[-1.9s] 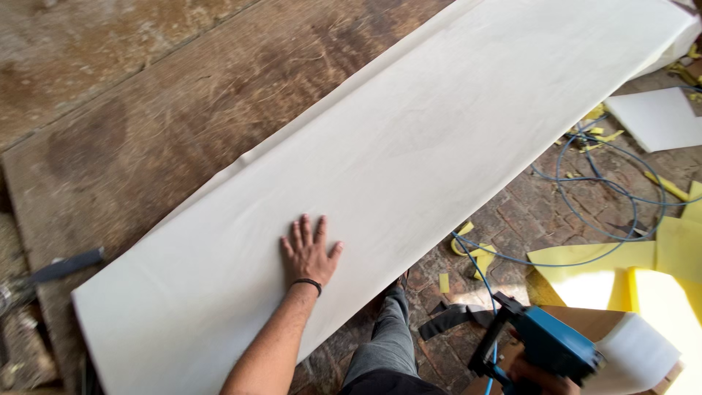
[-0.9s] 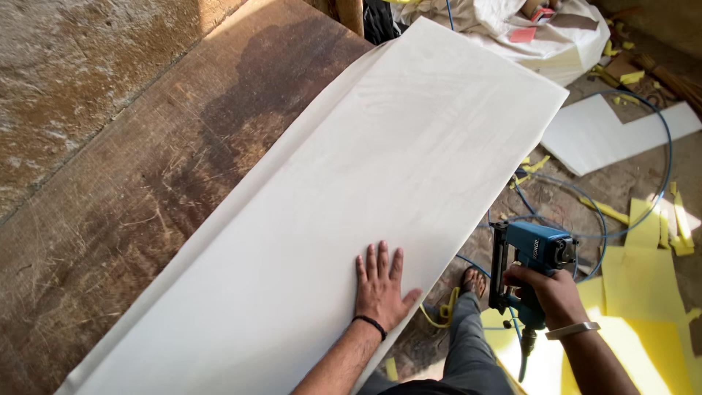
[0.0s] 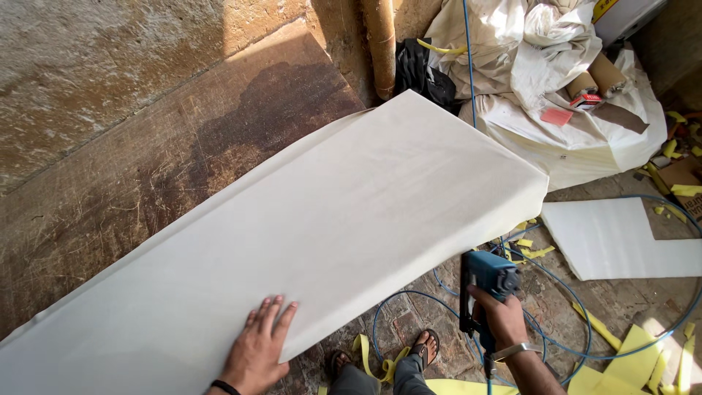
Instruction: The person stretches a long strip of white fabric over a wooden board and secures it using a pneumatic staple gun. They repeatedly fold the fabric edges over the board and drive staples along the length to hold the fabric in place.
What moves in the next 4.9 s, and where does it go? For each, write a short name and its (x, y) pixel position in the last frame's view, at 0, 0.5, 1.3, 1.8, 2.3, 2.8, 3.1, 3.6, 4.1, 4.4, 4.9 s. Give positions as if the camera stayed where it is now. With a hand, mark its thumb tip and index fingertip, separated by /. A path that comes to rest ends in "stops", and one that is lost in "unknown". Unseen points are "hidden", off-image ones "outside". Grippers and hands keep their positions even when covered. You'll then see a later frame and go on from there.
long wooden board: (280, 252) (216, 195) (213, 156) (103, 180) (221, 114) (217, 101) (227, 115) (232, 147) (105, 215) (100, 217) (95, 230)
white upholstery fabric: (280, 252) (253, 173) (241, 80) (136, 119) (134, 82) (118, 71) (128, 89) (119, 123) (136, 145) (113, 142) (105, 146)
blue pneumatic staple gun: (485, 291) (332, 264) (314, 192) (314, 192) (314, 192) (314, 192) (314, 192) (314, 192) (314, 192) (309, 259) (330, 195)
left hand: (282, 362)/(288, 298) (98, 280)/(133, 208) (186, 180)/(172, 107) outside/(308, 20) outside outside outside (341, 11)/outside (346, 16)/outside (352, 4)/outside (355, 11)/outside
right hand: (470, 291)/(475, 298) (345, 291)/(341, 267) outside (353, 17)/(344, 26) (358, 5)/(351, 7) outside (358, 14)/(349, 20) (357, 21)/(349, 30) (361, 23)/(352, 37) (328, 283)/(329, 280) unknown

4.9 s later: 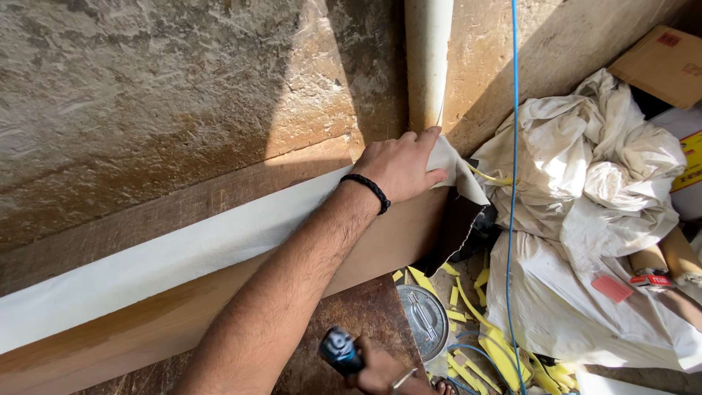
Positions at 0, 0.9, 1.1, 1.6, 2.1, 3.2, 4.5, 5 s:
long wooden board: (165, 324) (169, 331) (133, 342) (210, 331) (118, 358) outside outside outside
white upholstery fabric: (197, 247) (199, 257) (182, 259) (212, 262) (111, 296) outside outside outside
blue pneumatic staple gun: (368, 336) (471, 226) (472, 233) (374, 311) outside outside outside outside
left hand: (441, 177)/(430, 129) (416, 203)/(418, 124) (375, 212)/(349, 150) (188, 306)/(152, 255) (82, 338)/(48, 288) outside outside outside

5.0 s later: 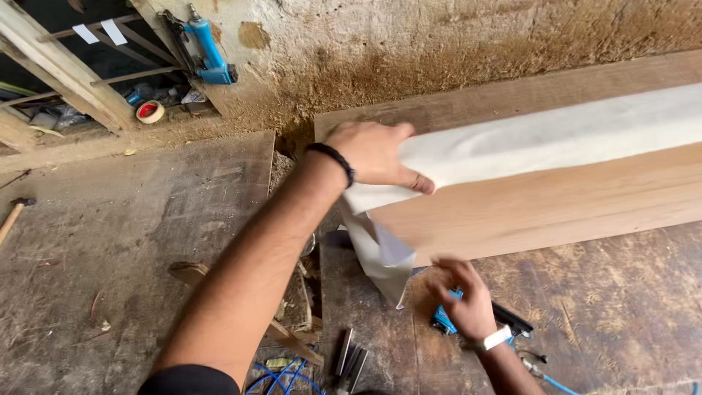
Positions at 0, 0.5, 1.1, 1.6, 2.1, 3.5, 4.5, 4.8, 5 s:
long wooden board: (559, 203) (512, 200) (493, 201) (498, 196) (503, 187) (555, 199) (575, 190) (651, 188) (699, 173)
white upholstery fabric: (537, 143) (480, 153) (462, 159) (466, 150) (476, 139) (535, 134) (569, 121) (658, 120) outside
blue pneumatic staple gun: (466, 315) (466, 315) (466, 315) (466, 315) (471, 302) (388, 243) (477, 274) (554, 307) (608, 327)
left hand: (426, 188)/(401, 129) (361, 108)/(404, 140) (345, 127)/(386, 144) (377, 179)/(388, 154) (372, 189)/(392, 143) (372, 190)/(395, 141) (364, 189)/(388, 130) (452, 193)/(448, 102) (560, 175)/(567, 79)
right hand: (431, 275)/(436, 249) (343, 199)/(348, 193) (340, 205)/(344, 192) (355, 204)/(359, 183) (451, 330)/(474, 309) (391, 276)/(405, 217) (473, 295)/(486, 262) (533, 321)/(551, 305) (591, 349)/(604, 320)

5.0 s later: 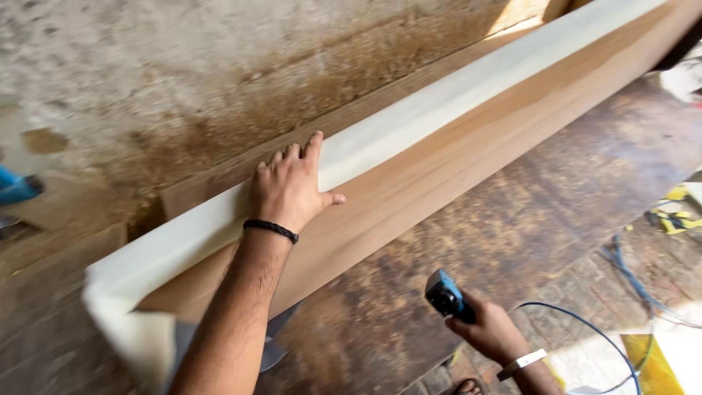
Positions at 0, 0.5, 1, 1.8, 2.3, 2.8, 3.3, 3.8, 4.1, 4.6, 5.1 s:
long wooden board: (422, 170) (469, 136) (503, 104) (526, 86) (525, 91) (519, 101) (501, 112) (505, 104) stops
white upholstery fabric: (400, 123) (468, 66) (515, 33) (520, 30) (526, 45) (524, 55) (508, 54) (514, 41) (516, 38) stops
blue pneumatic staple gun: (450, 298) (536, 273) (531, 223) (541, 208) (541, 208) (541, 208) (541, 208) (528, 219) (535, 173) (611, 44) (623, 31)
left hand: (343, 204)/(312, 133) (439, 113)/(416, 62) (500, 58)/(499, 23) (510, 37)/(513, 31) (538, 35)/(519, 43) (530, 44)/(502, 36) (516, 65)/(542, 51) (520, 64)/(534, 50) stops
right hand: (449, 322)/(453, 292) (538, 295)/(531, 270) (540, 244)/(531, 219) (573, 31)/(518, 66) (533, 46)/(526, 58) (543, 62)/(525, 73) (514, 73)/(504, 91) (522, 238)/(509, 221) (527, 203)/(519, 193) (559, 114)/(551, 73) (556, 112)/(547, 76)

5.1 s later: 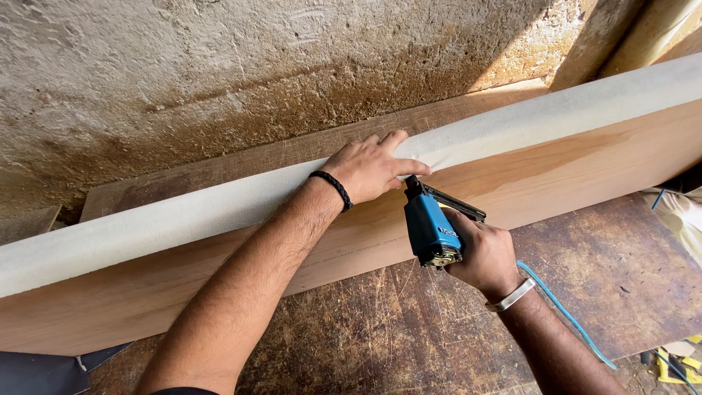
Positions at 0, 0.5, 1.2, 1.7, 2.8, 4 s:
long wooden board: (362, 230) (369, 225) (374, 206) (355, 215) (334, 66) (259, 203)
white upholstery fabric: (411, 150) (409, 147) (382, 131) (365, 136) (373, 190) (79, 138)
blue pneumatic staple gun: (435, 225) (477, 276) (494, 324) stops
left hand: (400, 192)/(426, 175) (403, 184)/(434, 165) (373, 164)/(349, 125) (364, 172)/(337, 128) unknown
right hand: (447, 254)/(445, 207) (475, 294)/(481, 266) (426, 301)/(433, 286) (402, 259)/(399, 269) (571, 1)/outside (368, 136)/(363, 94)

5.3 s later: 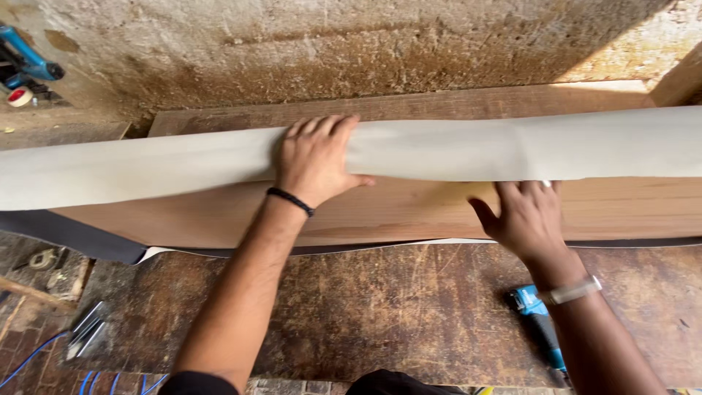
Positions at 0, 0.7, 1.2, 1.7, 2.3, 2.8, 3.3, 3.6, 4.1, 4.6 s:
long wooden board: (384, 203) (325, 207) (228, 210) (190, 230) (117, 216) (110, 206) (133, 209) (183, 210) (167, 213) (168, 214)
white upholstery fabric: (384, 150) (303, 153) (216, 163) (165, 171) (114, 172) (115, 169) (135, 168) (180, 164) (161, 163) (160, 160)
blue pneumatic staple gun: (537, 318) (537, 318) (537, 318) (537, 318) (537, 318) (537, 318) (537, 318) (537, 318) (367, 288) (260, 279)
left hand: (374, 185)/(350, 99) (276, 189)/(246, 112) (132, 202)/(92, 139) (66, 189)/(35, 178) (76, 198)/(57, 205) (58, 207)/(48, 206) (90, 178)/(103, 154) (103, 188)/(104, 156) (104, 196)/(109, 156) (111, 195)/(111, 153)
right hand: (473, 202)/(497, 157) (440, 313)/(450, 286) (304, 306)/(302, 293) (37, 206)/(64, 201) (81, 185)/(82, 190) (110, 199)/(128, 189) (98, 197)/(114, 180) (137, 209)/(144, 215) (330, 323)/(359, 290) (238, 286)/(258, 280)

